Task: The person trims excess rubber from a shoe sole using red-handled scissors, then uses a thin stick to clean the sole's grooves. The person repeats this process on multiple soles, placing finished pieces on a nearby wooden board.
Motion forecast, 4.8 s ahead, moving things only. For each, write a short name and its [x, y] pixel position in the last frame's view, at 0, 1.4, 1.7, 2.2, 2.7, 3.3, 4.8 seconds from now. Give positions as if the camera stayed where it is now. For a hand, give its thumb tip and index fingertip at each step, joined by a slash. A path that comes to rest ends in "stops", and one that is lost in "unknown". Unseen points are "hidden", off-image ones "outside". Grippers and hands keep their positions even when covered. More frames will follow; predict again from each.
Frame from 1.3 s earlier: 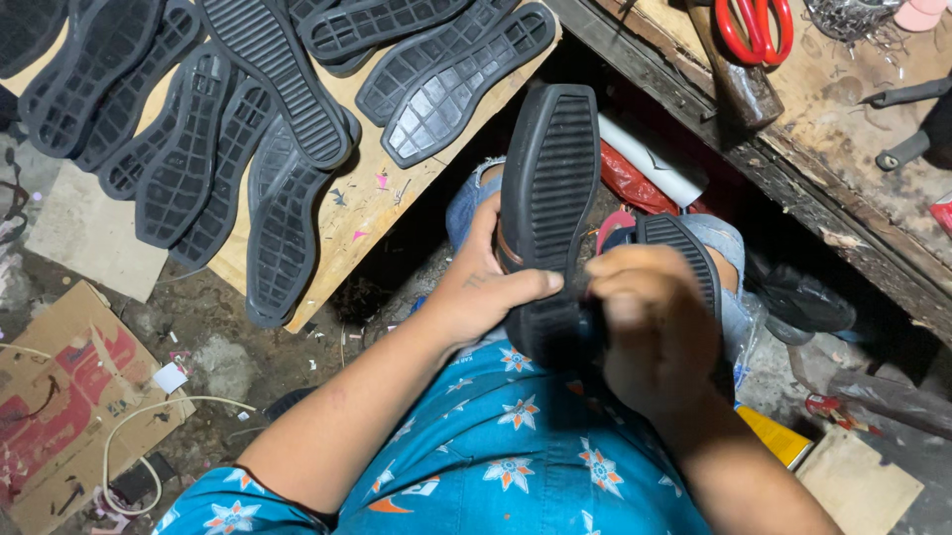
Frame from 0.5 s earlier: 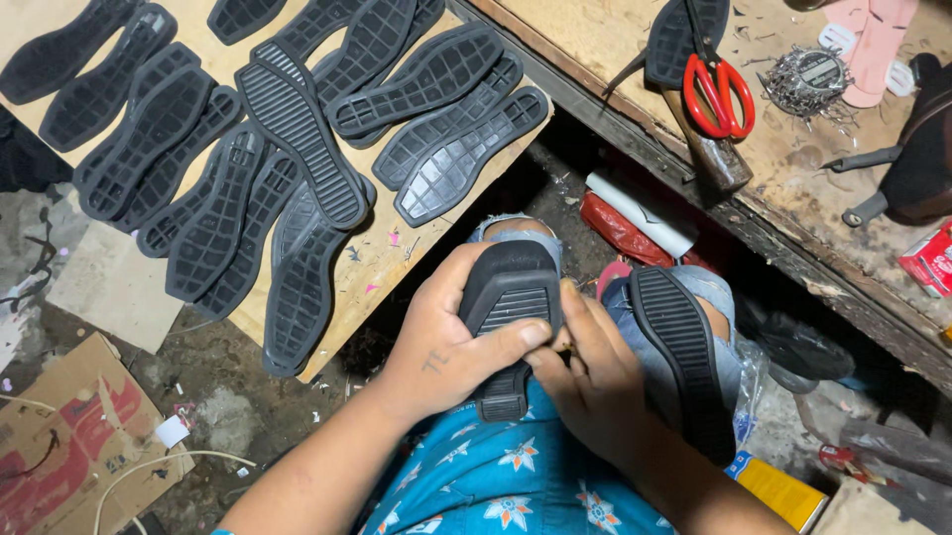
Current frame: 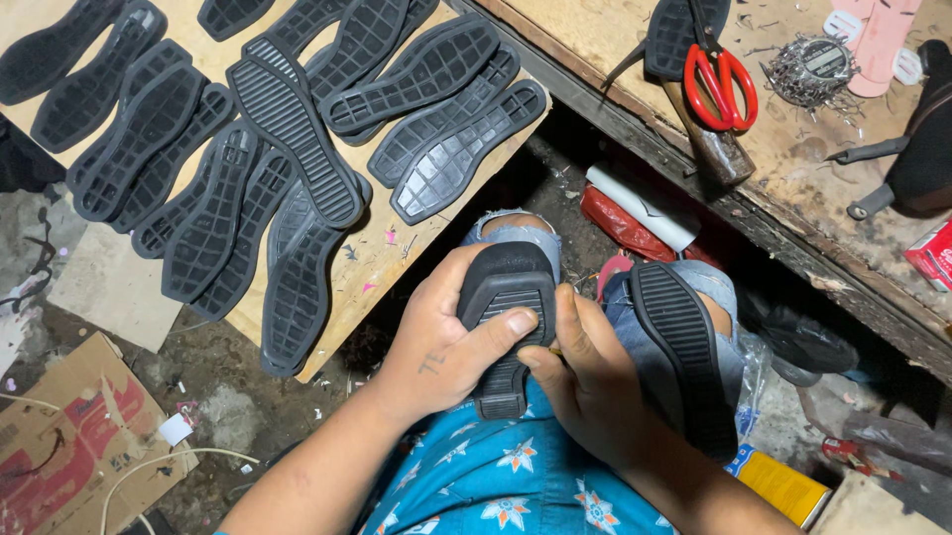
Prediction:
black ribbed rubber sole: [509, 315] [524, 321] [516, 319] [448, 293] [433, 285] [415, 277] [476, 222]
thin yellow stick: [558, 348] [589, 305] [588, 308] [474, 273] [469, 278] [467, 288] [495, 271]
left hand: [526, 321]/[517, 261] [544, 333]/[538, 277] [532, 328]/[524, 273] [442, 281]/[433, 236] [420, 271]/[413, 236] [388, 256]/[385, 230] [468, 171]/[444, 173]
right hand: [528, 358]/[556, 290] [616, 346]/[622, 333] [611, 351]/[614, 340] [501, 348]/[504, 309] [489, 343]/[489, 306] [484, 347]/[479, 311] [502, 282]/[494, 264]

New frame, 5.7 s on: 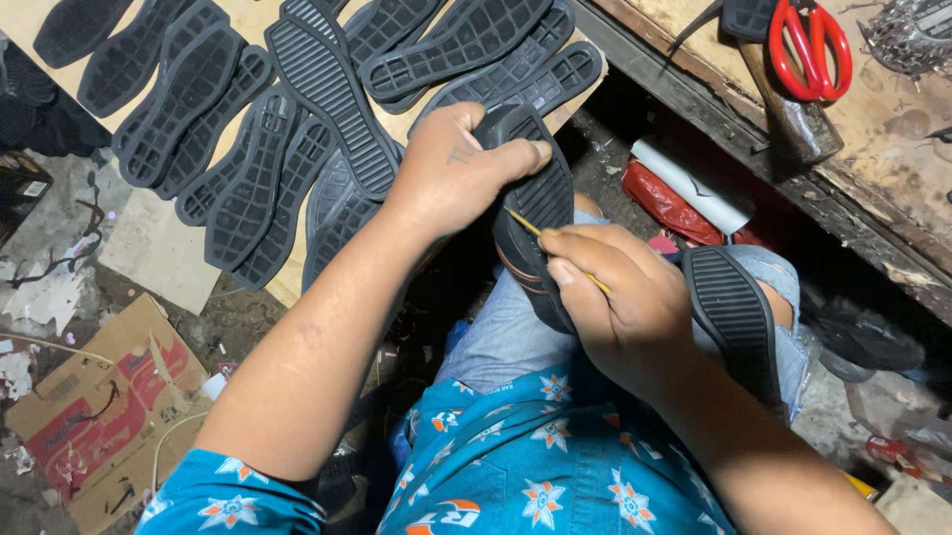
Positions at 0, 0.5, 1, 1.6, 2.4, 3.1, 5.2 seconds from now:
black ribbed rubber sole: [535, 205] [538, 210] [578, 223] [586, 232] [558, 236] [553, 258] [542, 228]
black strapped shoe on a wooden last: [516, 260] [520, 266] hidden hidden [539, 304] [441, 236] hidden
thin yellow stick: [556, 250] [579, 285] [610, 251] [634, 239] [613, 283] [603, 302] hidden
left hand: [537, 153]/[520, 152] [543, 157]/[497, 153] [604, 199]/[546, 171] [613, 213]/[568, 183] [571, 195]/[529, 184] [370, 164]/[397, 142] [613, 264]/[616, 221]
right hand: [562, 261]/[554, 240] [587, 286]/[586, 272] [609, 254]/[615, 238] [632, 239]/[647, 225] [682, 257]/[677, 240] [568, 326]/[581, 292] unknown

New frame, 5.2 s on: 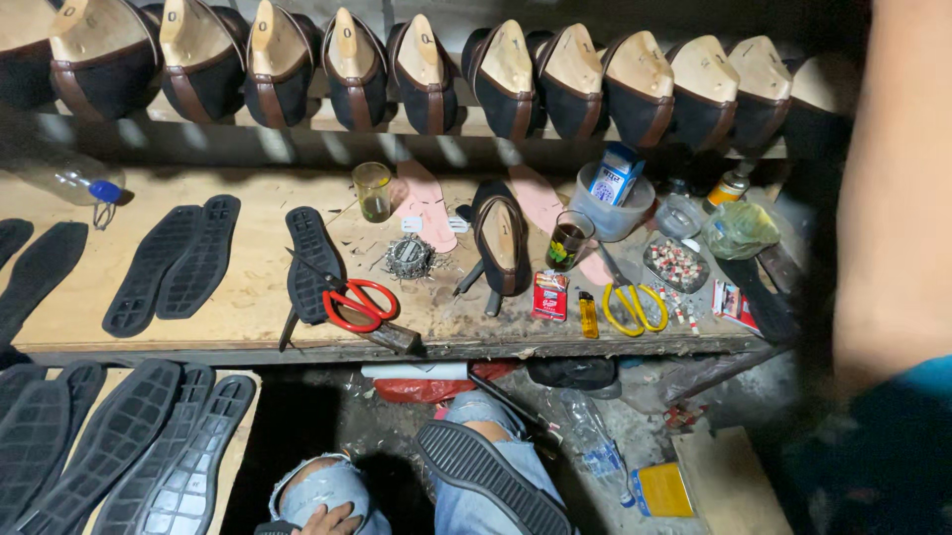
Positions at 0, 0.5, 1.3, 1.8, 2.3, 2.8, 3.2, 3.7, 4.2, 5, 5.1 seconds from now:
black ribbed rubber sole: [290, 529] outside outside outside outside outside outside outside outside outside outside
black strapped shoe on a wooden last: hidden hidden [362, 512] outside outside outside outside outside stops
thin yellow stick: hidden hidden hidden hidden hidden hidden hidden hidden outside [376, 328] [370, 310]
left hand: [371, 499]/[350, 465] outside/[357, 504] outside outside outside outside outside outside outside outside outside

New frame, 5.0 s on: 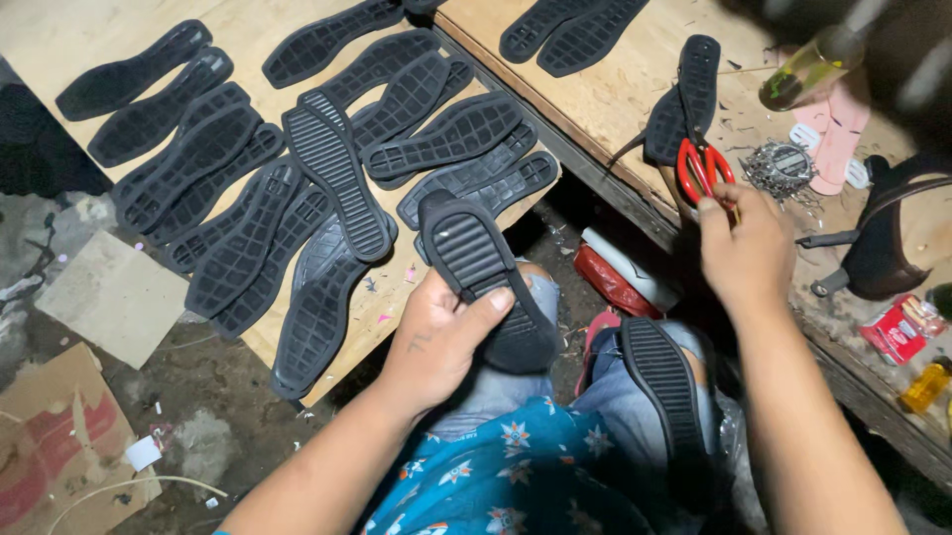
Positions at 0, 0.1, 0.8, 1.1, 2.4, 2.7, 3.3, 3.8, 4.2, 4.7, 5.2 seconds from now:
black ribbed rubber sole: [488, 282] [499, 308] [485, 313] [495, 315] [486, 343] [493, 345] [495, 351] [500, 358] [503, 360] [470, 336] [487, 310]
thin yellow stick: [720, 210] [725, 189] hidden hidden hidden hidden hidden hidden hidden hidden hidden
red-handled scissors: [698, 152] [696, 149] [678, 196] [590, 344] [565, 370] [569, 373] [571, 375] [567, 370] [580, 391] [568, 389] [581, 408]
left hand: [505, 296]/[515, 274] [514, 304]/[521, 276] [477, 284]/[479, 255] [485, 286]/[492, 249] [484, 304]/[496, 272] [489, 310]/[505, 278] [493, 315]/[509, 287] [501, 326]/[522, 292] [502, 325]/[522, 286] [473, 287]/[486, 253] [477, 272]/[477, 245]
right hand: [703, 201]/[714, 190] [704, 175]/[718, 167] [652, 259]/[661, 235] [571, 403]/[572, 344] [566, 438]/[579, 377] [573, 436]/[579, 391] [563, 427]/[587, 396] [562, 428]/[578, 368] [577, 411]/[578, 375] [568, 438]/[561, 393] [600, 430]/[549, 426]

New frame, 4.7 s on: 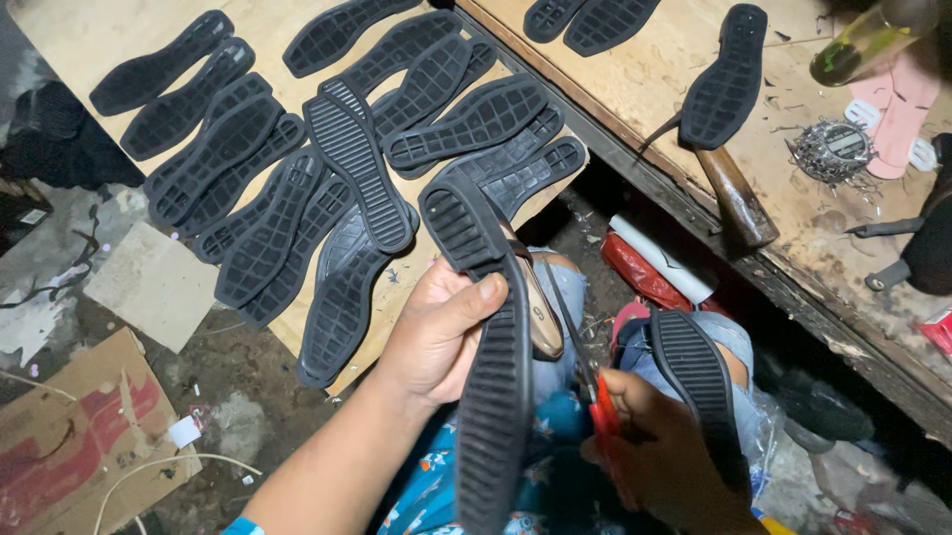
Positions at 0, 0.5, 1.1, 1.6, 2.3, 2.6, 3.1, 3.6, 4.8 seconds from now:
black ribbed rubber sole: [491, 334] [509, 307] [502, 305] [491, 287] [469, 284] [486, 292] [499, 300] [487, 274] [484, 285]
red-handled scissors: [593, 386] [608, 411] [593, 412] [595, 374] [602, 383] [712, 223] [713, 140] [637, 314] [608, 376]
left hand: [494, 285]/[508, 247] [499, 268]/[499, 239] [493, 271]/[499, 244] [474, 255]/[477, 225] [478, 297]/[462, 220] [493, 309]/[485, 237] [497, 312]/[497, 273] [502, 286]/[486, 230] [504, 312]/[509, 286]
right hand: [593, 436]/[586, 389] [627, 433]/[574, 424] [599, 462]/[571, 410] [605, 418]/[581, 409] [603, 427]/[611, 390] [697, 275]/[734, 240] [695, 182]/[739, 145] [617, 350]/[634, 304] [614, 435]/[628, 388]

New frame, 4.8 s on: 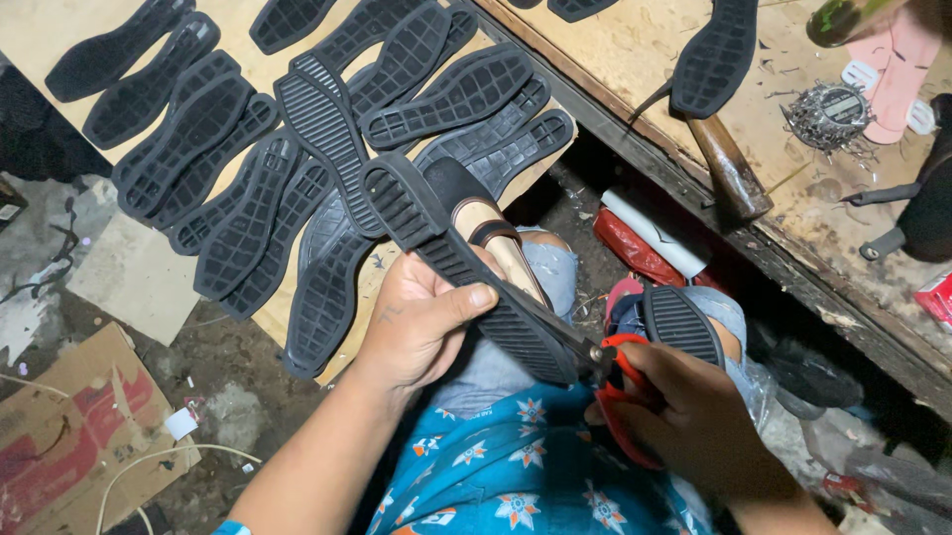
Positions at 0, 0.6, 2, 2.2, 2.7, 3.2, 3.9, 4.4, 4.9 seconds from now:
black ribbed rubber sole: [467, 270] [477, 267] [516, 284] [591, 294] [451, 214] [455, 239] [478, 269] [480, 280] [458, 286]
red-handled scissors: [599, 357] [609, 353] [667, 292] [825, 227] [611, 288] [614, 289] [600, 310] [590, 315] [642, 312]
left hand: [488, 297]/[493, 270] [480, 287]/[485, 238] [364, 232]/[456, 185] [419, 271]/[520, 254] [462, 249]/[473, 214] [462, 266]/[467, 218] [389, 207]/[422, 150] [431, 235]/[455, 197] [434, 280]/[467, 246]
right hand: [607, 416]/[619, 368] [608, 394]/[603, 360] [631, 349]/[625, 325] [729, 275]/[743, 239] [560, 356]/[569, 294] [560, 352]/[566, 305] [583, 354]/[548, 353] [560, 366]/[562, 334] [631, 329]/[657, 302]

